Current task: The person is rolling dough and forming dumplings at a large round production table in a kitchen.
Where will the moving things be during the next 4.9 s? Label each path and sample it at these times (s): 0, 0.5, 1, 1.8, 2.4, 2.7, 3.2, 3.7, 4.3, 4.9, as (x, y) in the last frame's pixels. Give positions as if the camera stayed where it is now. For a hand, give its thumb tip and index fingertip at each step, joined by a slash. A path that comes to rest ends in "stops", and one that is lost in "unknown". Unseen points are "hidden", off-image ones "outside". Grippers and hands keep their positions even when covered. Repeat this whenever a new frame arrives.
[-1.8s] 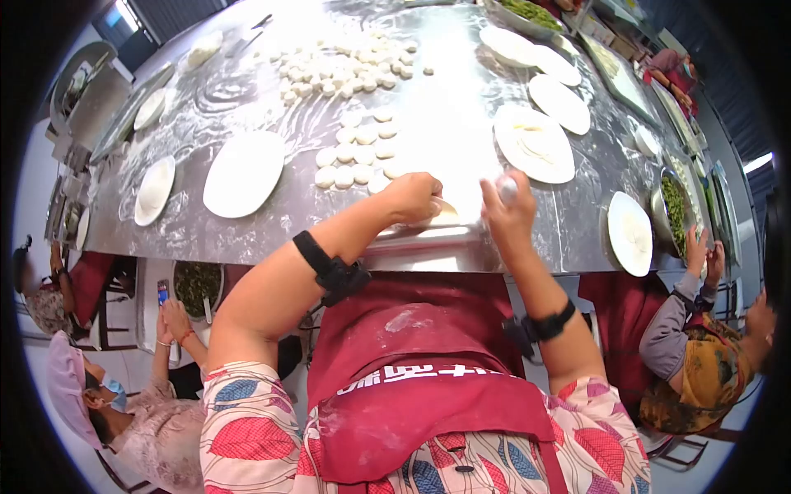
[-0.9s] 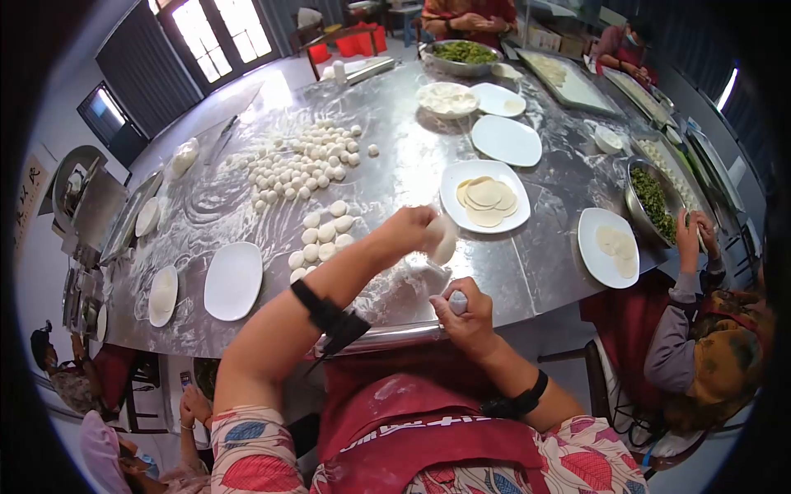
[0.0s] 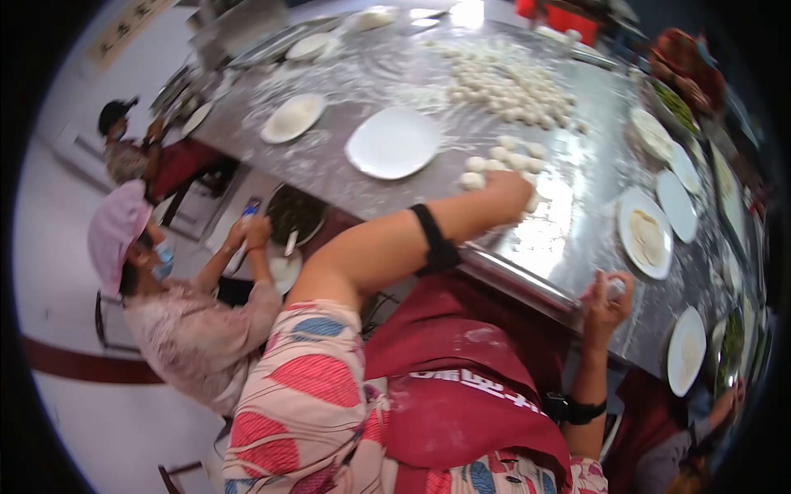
steel rolling pin with handle: (522, 283) (536, 274) (543, 261) (551, 265) (546, 268) (543, 271) (524, 271) (526, 264) (531, 249) (528, 256)
white dough piece: (530, 201) hidden hidden hidden hidden hidden (544, 252) (546, 250) (550, 239) (544, 245)
left hand: (515, 216)/(511, 205) (542, 251)/(547, 237) (540, 244)/(537, 241) (535, 245)/(541, 240) (534, 245)/(538, 243) (534, 249)/(535, 247) (539, 240)/(538, 238) (540, 241)/(538, 239) (547, 233)/(544, 232) (542, 239)/(539, 235)
right hand: (598, 274)/(607, 277) (602, 248)/(605, 254) (604, 223)/(607, 233) (602, 217)/(606, 226) (605, 226)/(610, 231) (607, 234)/(611, 242) (602, 243)/(608, 249) (599, 234)/(607, 243) (594, 206)/(602, 213) (597, 218)/(606, 225)

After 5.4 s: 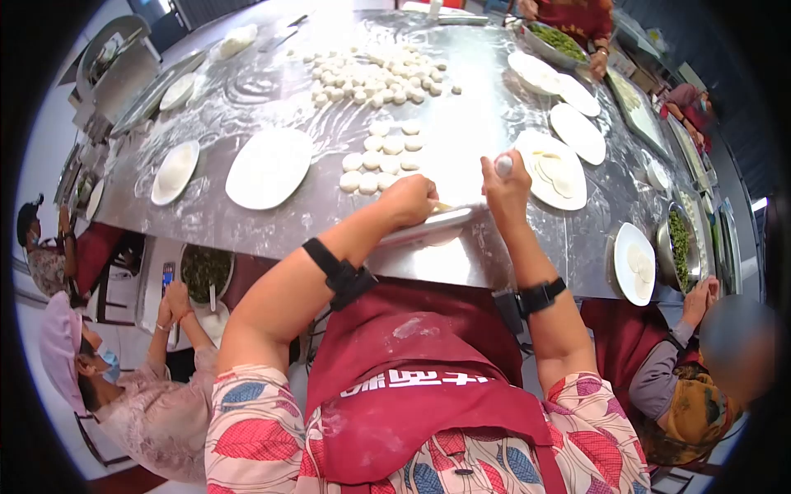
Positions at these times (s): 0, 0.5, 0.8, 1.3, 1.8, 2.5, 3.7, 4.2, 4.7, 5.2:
steel rolling pin with handle: (426, 226) (449, 261) (457, 262) (450, 262) (447, 260) (434, 234) (429, 241) (431, 237) (434, 234) (431, 226)
white dough piece: (440, 206) (449, 238) (518, 183) (541, 172) stops
white dough piece: (413, 143) (413, 143) (413, 143) (425, 152) (439, 204) (446, 216) (443, 223) (443, 220) (442, 214) (449, 204)
left hand: (430, 206)/(431, 207) (459, 224)/(454, 216) (531, 163)/(529, 161) (437, 173)/(440, 153) (446, 202)/(442, 187) (443, 218)/(443, 213) (430, 216)/(430, 216) (436, 213)/(434, 212) (441, 210)/(434, 209) (445, 205)/(439, 202)
right hand: (482, 163)/(495, 165) (503, 229)/(517, 233) (504, 235)/(518, 237) (505, 226)/(519, 228) (505, 222)/(518, 228) (489, 177)/(497, 183) (494, 184)/(506, 194) (489, 175)/(503, 183) (491, 165)/(507, 172) (483, 163)/(497, 165)

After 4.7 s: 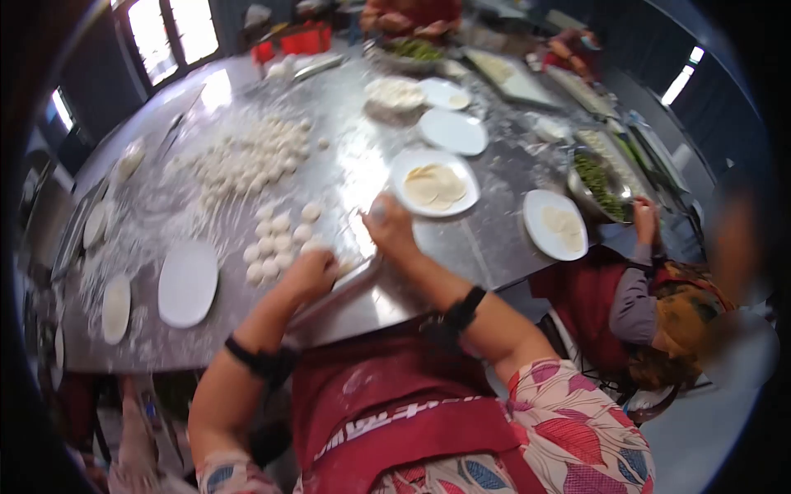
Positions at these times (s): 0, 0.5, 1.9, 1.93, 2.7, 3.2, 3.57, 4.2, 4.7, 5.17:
steel rolling pin with handle: (336, 294) (335, 285) (343, 291) (338, 287) (352, 320) (359, 313) (350, 319) (342, 291) (347, 296) (343, 309)
white dough piece: (345, 268) (345, 258) (354, 266) (353, 263) (352, 290) (444, 174) stops
white dough piece: (310, 211) (310, 211) (310, 211) (310, 211) (310, 211) (315, 216) (319, 219) hidden hidden (341, 287)
left hand: (337, 268)/(332, 269) (339, 262)/(335, 261) (345, 269)/(342, 267) (346, 269)/(343, 267) (354, 268)/(355, 272) (343, 183)/(335, 176) (314, 208)/(313, 205) (347, 270)/(346, 265) (343, 274)/(343, 272) (335, 275)/(334, 273)
right hand: (361, 210)/(378, 209) (356, 210)/(370, 206) (367, 218)/(381, 216) (366, 217)/(380, 216) (392, 263)/(407, 261) (397, 273)/(411, 267) (395, 268)/(409, 268) (365, 220)/(376, 222) (374, 226)/(383, 224) (380, 236)/(391, 236)

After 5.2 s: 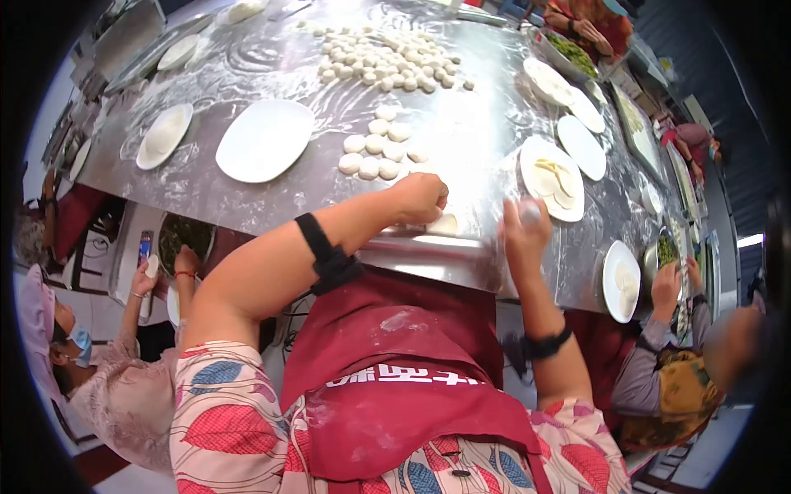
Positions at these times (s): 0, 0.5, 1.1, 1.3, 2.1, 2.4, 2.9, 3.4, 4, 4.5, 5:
steel rolling pin with handle: (429, 247) (425, 255) (435, 226) (433, 242) (436, 225) (424, 259) (436, 262) (450, 261) (435, 264) (428, 238) (437, 224)
white dough piece: (442, 225) (445, 224) (454, 210) (451, 220) (456, 208) (438, 228) (447, 227) (545, 179) (545, 179) (545, 179) hidden
white dough piece: (420, 170) (420, 170) (420, 170) (420, 170) (420, 170) (420, 170) (420, 170) (420, 170) (421, 184) (435, 218) hidden
left hand: (437, 210)/(435, 207) (434, 215)/(434, 212) (450, 207)/(443, 206) (448, 213)/(443, 209) (457, 207)/(450, 203) (440, 218)/(440, 216) (456, 220)/(455, 218) (479, 163)/(480, 146) (429, 173)/(429, 172) (437, 213)/(435, 207) (447, 212)/(440, 206)
right hand: (505, 201)/(515, 207) (504, 217)/(514, 221) (497, 174)/(509, 176) (505, 203)/(518, 208) (497, 174)/(509, 179) (507, 222)/(518, 226) (506, 238)/(519, 245) (508, 241)/(518, 249) (511, 240)/(521, 248) (504, 190)/(514, 195) (498, 168)/(509, 177)

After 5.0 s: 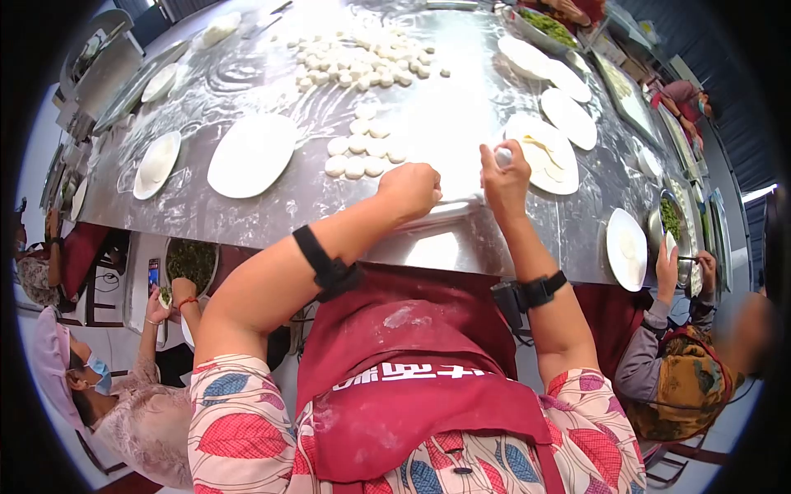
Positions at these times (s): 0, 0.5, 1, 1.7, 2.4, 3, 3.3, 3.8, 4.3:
steel rolling pin with handle: (428, 214) (424, 210) (417, 213) (418, 243) (422, 219) (419, 252) (421, 217) (457, 251) (445, 251)
white dough piece: hidden hidden hidden (436, 214) (444, 198) (430, 213) (428, 199) (512, 179) (545, 168)
white dough piece: (397, 154) (397, 154) (397, 154) (397, 154) (397, 154) (397, 154) (397, 154) (398, 163) (399, 171)
left hand: (436, 200)/(429, 196) (428, 190)/(428, 188) (428, 192)/(426, 191) (421, 207)/(423, 206) (437, 196)/(434, 194) (427, 197)/(425, 197) (427, 194)/(420, 196) (529, 158)/(527, 162) (406, 175)/(409, 161)
right hand: (481, 150)/(494, 157) (478, 143)/(490, 146) (478, 143)/(490, 146) (494, 194)/(508, 194) (484, 159)/(497, 159) (498, 211)/(511, 215) (481, 149)/(496, 150) (502, 225)/(516, 226) (502, 221)/(517, 222)

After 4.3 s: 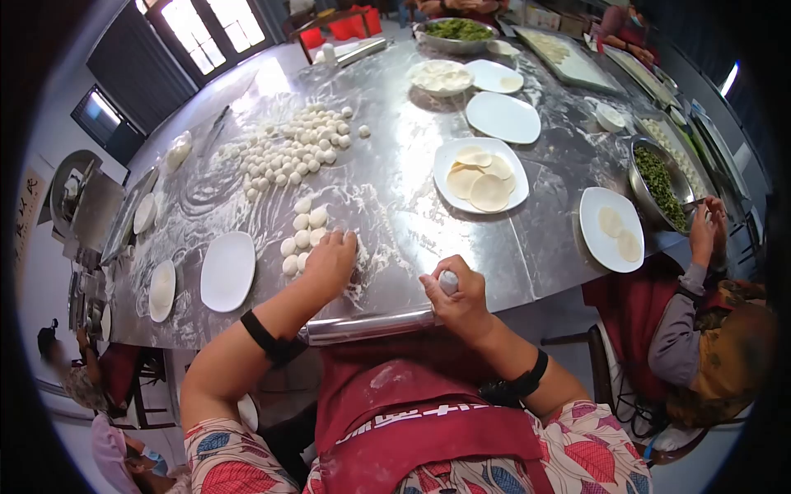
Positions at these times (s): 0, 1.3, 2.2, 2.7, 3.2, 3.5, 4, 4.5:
steel rolling pin with handle: (371, 326) (372, 319) (371, 318) (370, 323) (370, 324) (369, 289) stops
white dough piece: (344, 251) (376, 286) (379, 272) (383, 280) (383, 278) (390, 259) stops
left hand: (347, 254)/(347, 240) (362, 277)/(362, 270) (363, 265)/(361, 261) (366, 279)/(367, 278) (367, 278)/(369, 278) (375, 263)/(374, 261) stops
right hand: (423, 278)/(436, 275) (418, 250)/(428, 248) (421, 252)/(430, 253) (423, 258)/(434, 257) (421, 259)/(433, 255) (398, 214)/(412, 207) stops

